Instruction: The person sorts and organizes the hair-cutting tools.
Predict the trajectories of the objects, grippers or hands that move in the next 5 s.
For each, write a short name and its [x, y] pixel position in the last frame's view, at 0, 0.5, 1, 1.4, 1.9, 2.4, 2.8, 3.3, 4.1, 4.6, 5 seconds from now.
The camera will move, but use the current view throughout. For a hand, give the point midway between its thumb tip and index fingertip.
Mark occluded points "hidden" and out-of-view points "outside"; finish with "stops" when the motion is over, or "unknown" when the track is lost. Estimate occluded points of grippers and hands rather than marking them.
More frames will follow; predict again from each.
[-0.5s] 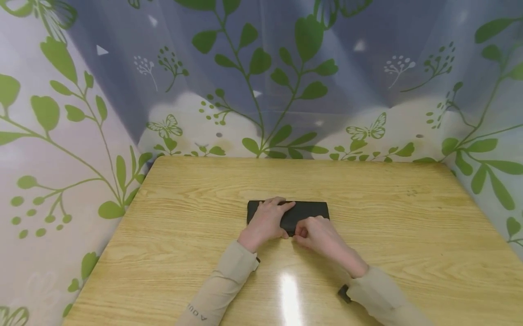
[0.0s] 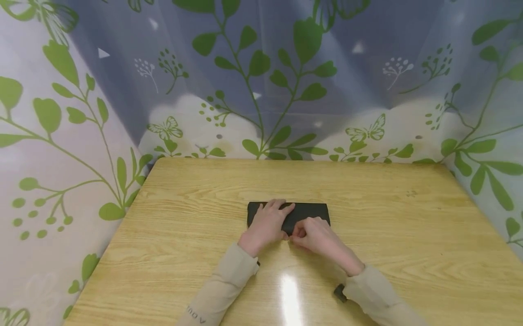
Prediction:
left hand: [290, 217] [295, 230] [286, 228] [285, 233] [283, 235] [279, 235] [275, 235] [265, 235] [255, 232] [251, 230] [248, 228]
right hand: [292, 235] [295, 231] [294, 223] stops

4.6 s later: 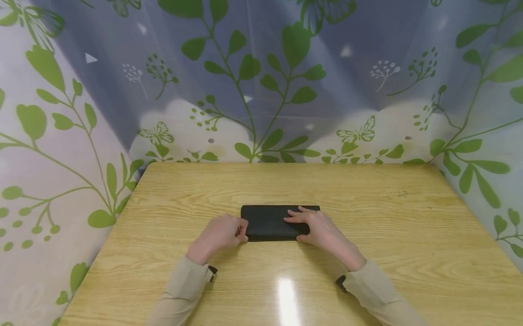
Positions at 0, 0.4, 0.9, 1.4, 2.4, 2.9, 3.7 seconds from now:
left hand: [244, 234] [241, 232] [239, 230] [238, 227] [237, 222] [237, 220] [237, 215]

